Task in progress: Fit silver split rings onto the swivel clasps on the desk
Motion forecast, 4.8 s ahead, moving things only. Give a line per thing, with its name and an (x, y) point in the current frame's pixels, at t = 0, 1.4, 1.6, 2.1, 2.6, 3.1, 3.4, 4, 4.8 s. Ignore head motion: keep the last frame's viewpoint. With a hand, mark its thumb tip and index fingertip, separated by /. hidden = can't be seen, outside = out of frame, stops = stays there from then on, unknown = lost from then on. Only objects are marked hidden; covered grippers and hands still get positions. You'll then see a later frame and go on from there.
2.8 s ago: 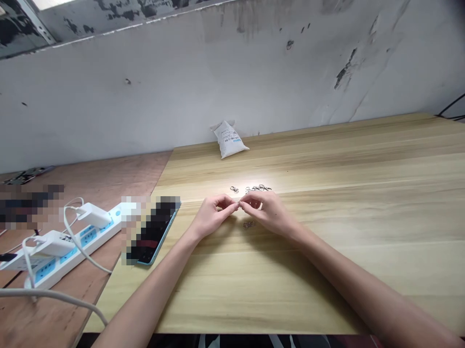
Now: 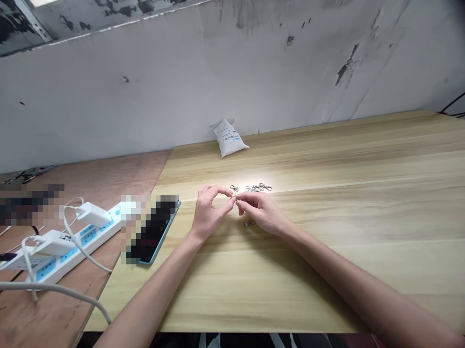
silver swivel clasp: (248, 223) (253, 221) (249, 215) (234, 204) (237, 202) (238, 201) (239, 201) (240, 200) hidden
silver swivel clasp: hidden (272, 226) (269, 224) (259, 215) (256, 221) (256, 221) (256, 221) (256, 221) (252, 227)
left hand: (234, 198)/(233, 198) (249, 222)/(250, 222) (246, 218)/(245, 219) (234, 200)/(235, 203) (240, 203)/(239, 205) (248, 214)/(249, 212) (241, 207)/(241, 212) (236, 200)/(236, 201) (242, 209)/(241, 209)
right hand: (237, 201)/(232, 208) (279, 228)/(279, 229) (280, 228)/(278, 228) (255, 207)/(258, 209) (241, 206)/(238, 208) (248, 194)/(250, 199) (246, 197)/(248, 200) (246, 196)/(246, 203) (263, 230)/(261, 230)

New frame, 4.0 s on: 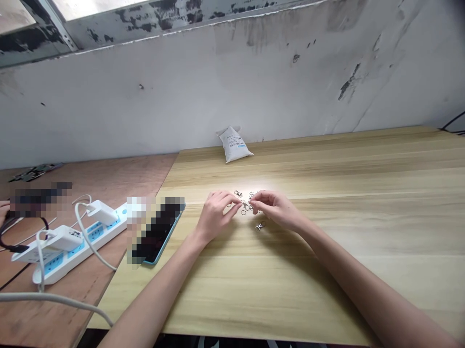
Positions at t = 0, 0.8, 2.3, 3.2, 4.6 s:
silver swivel clasp: (245, 205) hidden hidden hidden (230, 199)
silver swivel clasp: (260, 226) (255, 232) (250, 216) (247, 204) (242, 210)
left hand: (241, 205)/(241, 206) (245, 214)/(245, 214) (240, 208)/(241, 209) (243, 210)/(242, 212) (242, 211)/(244, 215)
right hand: (251, 201)/(251, 208) (266, 235)/(264, 236) (258, 221)/(257, 221) (250, 205)/(247, 209) (244, 210)/(241, 217)

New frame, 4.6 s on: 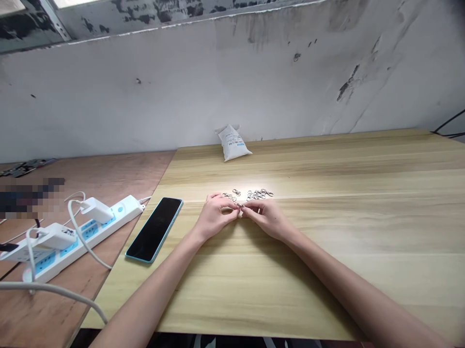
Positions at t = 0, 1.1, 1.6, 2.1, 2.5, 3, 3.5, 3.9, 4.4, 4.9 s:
left hand: (240, 210)/(242, 213) (235, 208)/(237, 209) (234, 208)/(235, 206) (233, 206)/(240, 207) (235, 208)/(241, 207) (234, 208)/(237, 211) (232, 201)/(234, 203) (237, 201)/(239, 203) (241, 203)/(242, 207) (242, 214)/(244, 213)
right hand: (242, 208)/(239, 215) (246, 206)/(243, 216) (246, 207)/(251, 220) (247, 208)/(248, 219) (247, 208)/(250, 221) (247, 209)/(248, 216) (245, 211)/(246, 215) (241, 207)/(239, 216) (242, 211)/(247, 224) (247, 213)/(250, 218)

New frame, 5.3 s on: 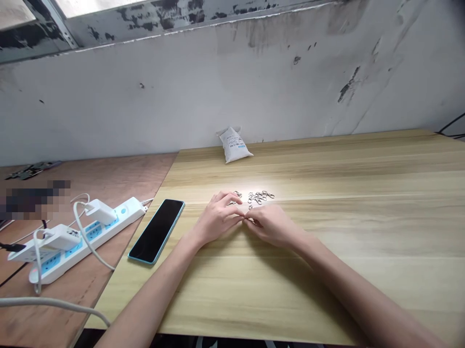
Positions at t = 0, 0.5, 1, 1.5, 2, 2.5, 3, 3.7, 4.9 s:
silver swivel clasp: hidden (228, 211) (237, 211) (237, 206) (237, 202) (242, 209) (243, 209) (242, 209) hidden
left hand: (243, 216)/(246, 219) (232, 201)/(233, 205) (237, 204)/(236, 205) (242, 219)/(242, 222) (234, 198)/(233, 201) (243, 210)/(240, 213) (242, 209)/(243, 211) (241, 208)/(240, 212) (244, 213)/(245, 217)
right hand: (247, 219)/(252, 228) (246, 207)/(238, 218) (251, 205)/(244, 199) (244, 220)/(246, 227) (257, 198)/(251, 206) (245, 212)/(248, 227) (248, 210)/(249, 217) (245, 214)/(247, 221) (250, 210)/(247, 215)

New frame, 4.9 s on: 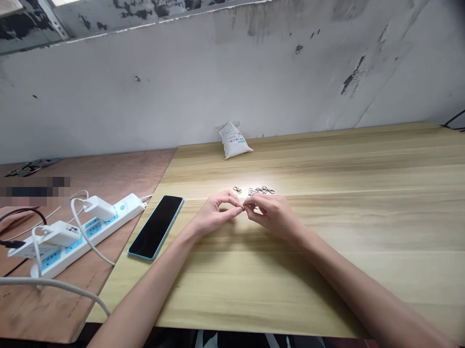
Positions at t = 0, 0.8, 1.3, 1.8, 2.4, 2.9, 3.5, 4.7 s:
white plastic packet: (234, 140) (234, 140) (234, 140) (234, 140) (234, 140) (241, 137) (248, 133) (263, 136)
silver swivel clasp: hidden (238, 201) (240, 206) (233, 196) hidden hidden hidden (226, 190)
left hand: (243, 209)/(243, 213) (232, 196)/(231, 200) (239, 209)/(240, 213) (229, 198)/(231, 198) (235, 196)/(236, 198) (236, 196)/(238, 198) (235, 196)/(237, 198) (224, 185)/(225, 189)
right hand: (249, 206)/(246, 210) (248, 206)/(245, 206) (250, 203)/(246, 206) (248, 218)/(243, 219) (266, 165)/(262, 164) unknown

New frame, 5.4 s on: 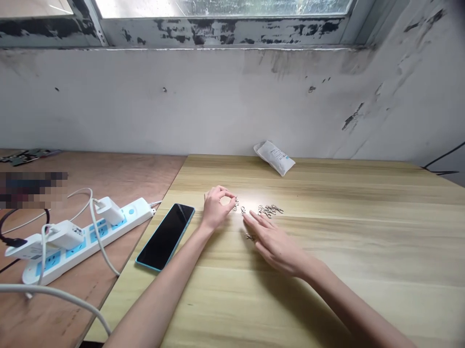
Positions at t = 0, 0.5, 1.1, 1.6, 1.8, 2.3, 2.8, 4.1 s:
silver swivel clasp: (235, 206) (239, 208) (245, 208) (246, 210) (246, 212) hidden hidden hidden
silver split ring: (243, 209) (243, 228) (243, 228) (243, 228) (243, 228) (243, 228) hidden hidden
left hand: (235, 199)/(235, 201) (250, 206)/(253, 208) (246, 205)/(248, 206) (246, 204)/(249, 205) (246, 206)/(249, 208) (251, 208)/(253, 210) (251, 208)/(254, 210) (245, 241)/(254, 225)
right hand: (257, 240)/(243, 215) (258, 206)/(249, 214) (257, 211)/(255, 216) (252, 212)/(250, 210) (262, 206)/(259, 209) (263, 206)/(254, 211) (259, 213)/(265, 226) (285, 293)/(272, 253)

